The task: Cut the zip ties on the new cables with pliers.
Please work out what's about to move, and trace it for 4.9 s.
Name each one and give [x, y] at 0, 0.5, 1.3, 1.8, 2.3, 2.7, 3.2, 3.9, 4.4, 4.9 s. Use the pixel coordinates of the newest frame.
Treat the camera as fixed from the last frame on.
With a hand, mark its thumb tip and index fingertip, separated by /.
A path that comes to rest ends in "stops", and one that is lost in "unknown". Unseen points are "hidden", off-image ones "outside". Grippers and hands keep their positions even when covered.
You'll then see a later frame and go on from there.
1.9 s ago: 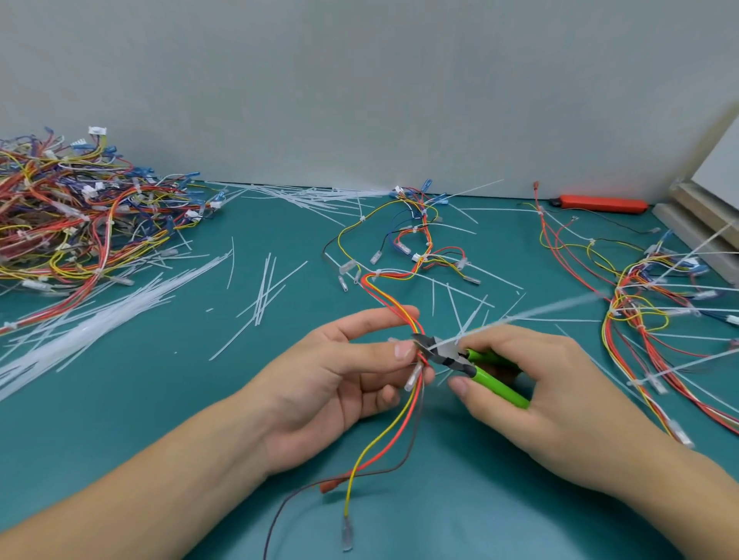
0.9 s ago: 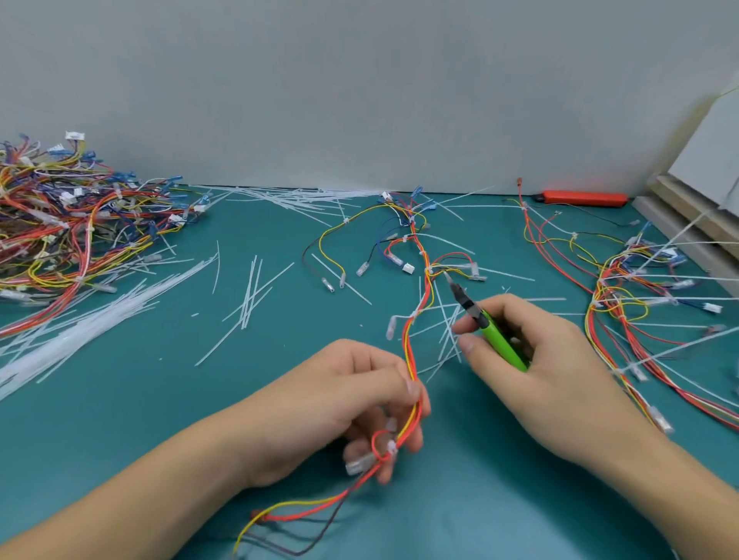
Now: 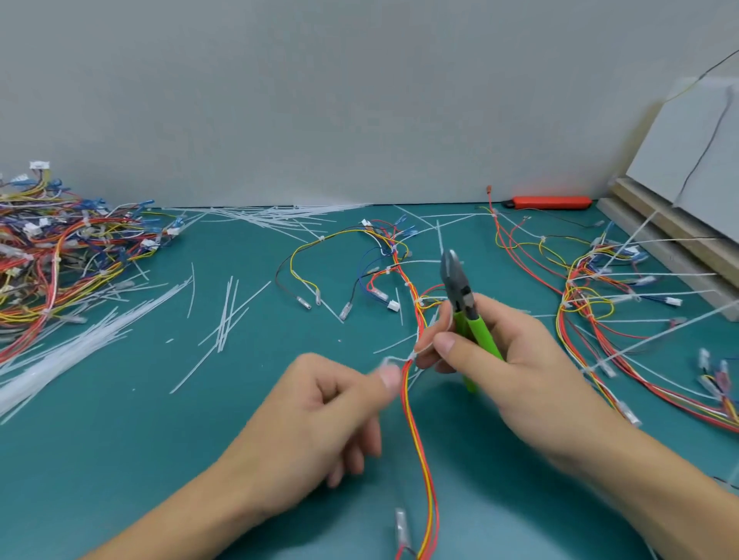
green-handled cutting pliers: [470, 321] [452, 343] [447, 363] [438, 372] [439, 371] [435, 373] [457, 347] [514, 300] [494, 318] [458, 346]
multicolored wire harness: [409, 367] [388, 366] [364, 342] [369, 345] [371, 345] [378, 355] [383, 358] [426, 383] [403, 400] [388, 391]
left hand: [403, 378]/[368, 452] [387, 375]/[404, 387] [368, 355]/[386, 347] [364, 359]/[387, 353] [368, 359]/[386, 355] [373, 367]/[392, 365] [379, 366]/[397, 359] [400, 433]/[421, 436] [393, 370]/[408, 381] [394, 378]/[390, 350]
right hand: [440, 340]/[436, 340] [423, 365]/[407, 363] [428, 382]/[422, 356] [416, 392]/[414, 368] [414, 387]/[413, 375] [415, 385]/[409, 379] [429, 354]/[450, 366] [476, 302]/[476, 299] [457, 332]/[451, 319] [428, 358]/[422, 340]

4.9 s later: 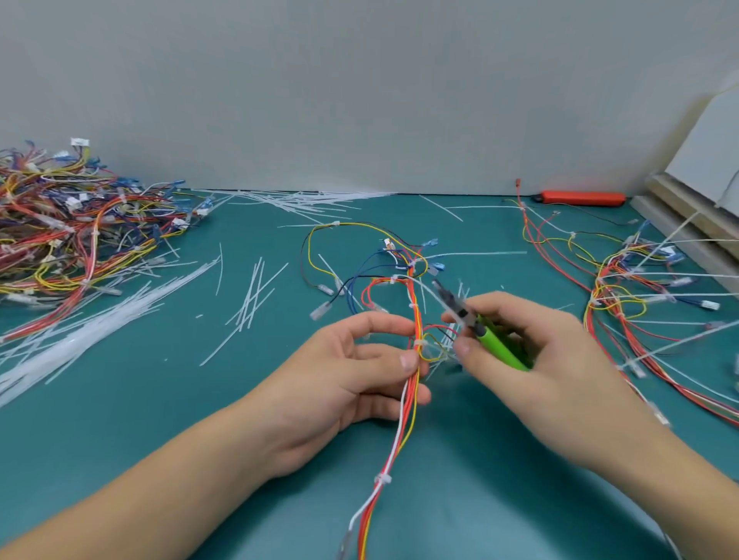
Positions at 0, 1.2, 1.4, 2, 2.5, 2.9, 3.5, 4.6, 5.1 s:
green-handled cutting pliers: [487, 335] [471, 356] [472, 355] [511, 323] [498, 323] [484, 341] [489, 353] [466, 350] [464, 352]
multicolored wire harness: [413, 375] [380, 349] [368, 339] [396, 354] [407, 365] [385, 345] [385, 342] [402, 351] [406, 355]
left hand: [420, 363]/[416, 336] [387, 336]/[393, 308] [384, 335]/[382, 300] [396, 333]/[411, 309] [411, 351]/[411, 328] [388, 333]/[393, 311] [386, 325]/[380, 305] [400, 333]/[391, 310] [408, 339]/[398, 317]
right hand: [454, 345]/[451, 327] [450, 375]/[438, 351] [452, 375]/[447, 359] [471, 329]/[476, 325] [467, 331]/[455, 328] [463, 356]/[459, 337] [468, 368]/[456, 348] [452, 364]/[456, 360] [451, 361]/[453, 355]

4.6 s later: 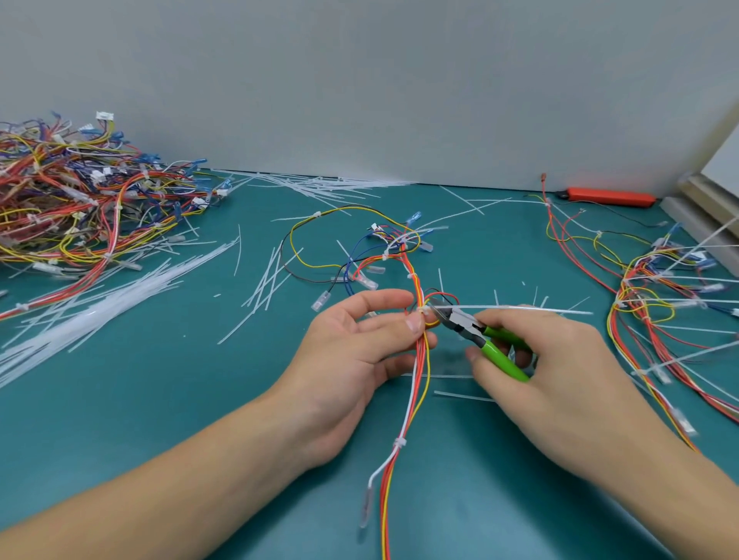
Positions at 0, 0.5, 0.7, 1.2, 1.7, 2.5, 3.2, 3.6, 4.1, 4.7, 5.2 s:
green-handled cutting pliers: [487, 344] [486, 346] [486, 347] [565, 296] [526, 314] [518, 321] [488, 342] [486, 343] [489, 346] [539, 305] [553, 291]
multicolored wire harness: [423, 341] [426, 346] [428, 349] [445, 367] [475, 410] [440, 410] [441, 405] [449, 417] [451, 422] [458, 435] [470, 459]
left hand: [422, 322]/[412, 299] [430, 329]/[419, 307] [430, 333]/[419, 311] [453, 356]/[435, 306] [472, 409]/[474, 360] [427, 323]/[432, 318] [421, 313]/[431, 303] [430, 322]/[438, 317] [433, 325]/[441, 317] [439, 339]/[445, 328] [374, 366]/[350, 376]
right hand: [471, 357]/[477, 354] [471, 354]/[473, 348] [468, 354]/[473, 350] [513, 289]/[518, 289] [479, 312]/[479, 309] [471, 325]/[475, 309] [463, 350]/[465, 333] [461, 347]/[462, 343] [459, 350]/[471, 356] [500, 301]/[505, 303] [513, 292]/[518, 277]

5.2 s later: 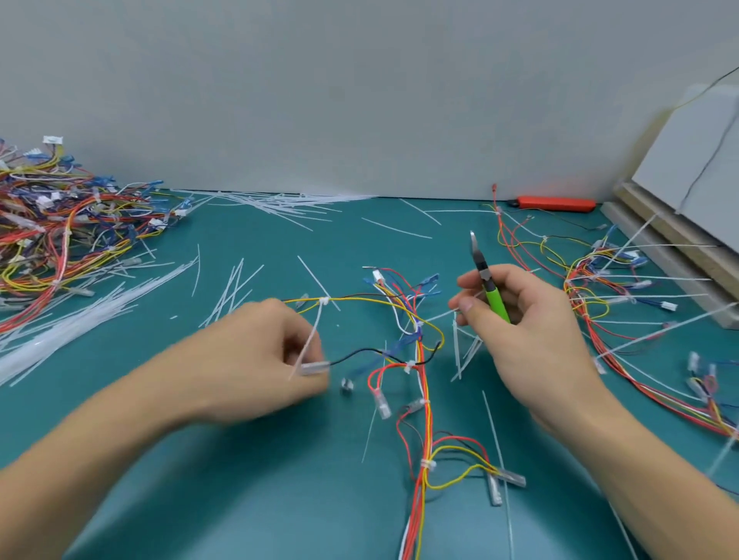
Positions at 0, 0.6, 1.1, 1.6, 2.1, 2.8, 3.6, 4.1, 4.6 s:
green-handled cutting pliers: [493, 296] [480, 313] [484, 305] [475, 336] [471, 340] [466, 340] [481, 323] stops
white zip tie tail: hidden [497, 290] [458, 272] [373, 272] [390, 271] [391, 272] [325, 239] [332, 263] [332, 263]
left hand: [325, 378]/[305, 389] [430, 331]/[424, 335] [415, 328]/[413, 332] [401, 308]/[402, 314] [407, 304]/[410, 312] [406, 306]/[408, 313] [331, 266]/[340, 265] [327, 268]/[330, 272] [326, 341]/[324, 341]
right hand: [460, 299]/[461, 284] [448, 312]/[450, 306] [454, 304]/[455, 298] [450, 348]/[464, 342] [458, 344]/[443, 324] [458, 348]/[449, 329] [465, 332]/[463, 330] [461, 335]/[462, 335] [456, 335]/[459, 333]

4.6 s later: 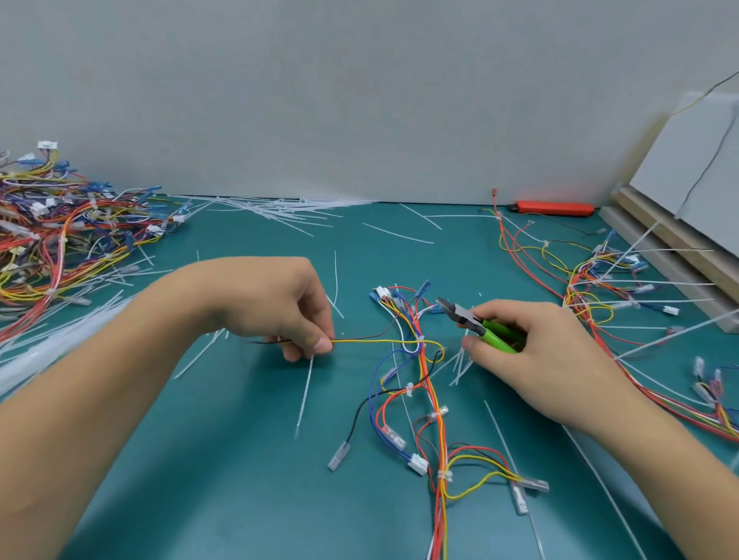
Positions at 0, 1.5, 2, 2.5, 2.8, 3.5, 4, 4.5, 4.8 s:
green-handled cutting pliers: [487, 331] [491, 319] [486, 327] [492, 325] [495, 326] [532, 331] [567, 356] [512, 365] [508, 362]
left hand: [332, 349]/[330, 349] [422, 269]/[419, 260] [436, 299]/[436, 292] [441, 308]/[436, 302] [441, 307]/[438, 301] [398, 265]/[392, 266] [311, 266]/[300, 280] [345, 320]/[326, 335] [391, 299]/[367, 330]
right hand: [464, 342]/[467, 340] [456, 322]/[455, 320] [451, 327]/[452, 329] [454, 324]/[464, 340] [455, 325]/[471, 345] [490, 285]/[484, 317] [511, 311]/[515, 326] [485, 349]/[507, 314] [487, 339]/[510, 330]

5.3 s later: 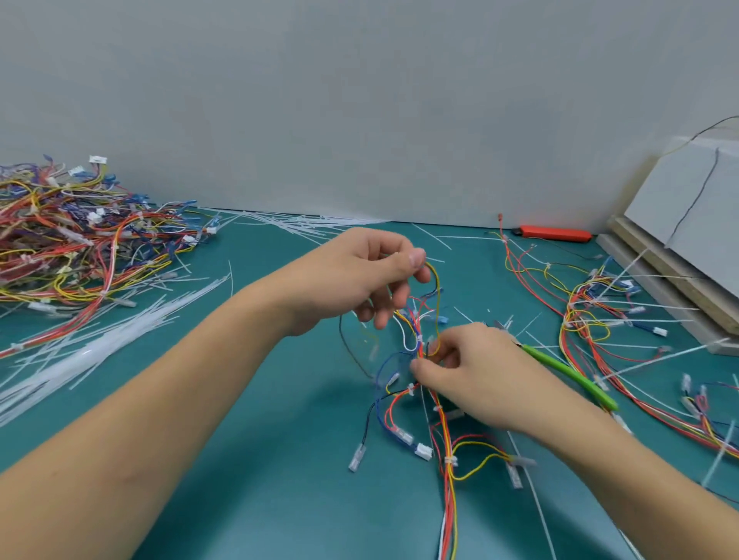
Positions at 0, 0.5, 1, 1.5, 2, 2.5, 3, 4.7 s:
multicolored wire harness: [449, 460] [436, 315] [397, 279] [364, 290] [331, 237] [263, 193] [291, 190] [17, 261]
left hand: [421, 253]/[422, 285] [389, 224]/[392, 257] [394, 236]/[385, 231] [384, 257]/[375, 252] [298, 165]/[301, 163] [195, 152]/[192, 149] [227, 156]/[232, 153] [16, 240]/[11, 258]
right hand: [412, 361]/[438, 378] [446, 223]/[443, 219] [401, 219]/[396, 188] [383, 222]/[373, 205] [322, 282]/[299, 297] [361, 252]/[323, 233] [397, 217]/[382, 207] [146, 465]/[89, 458]

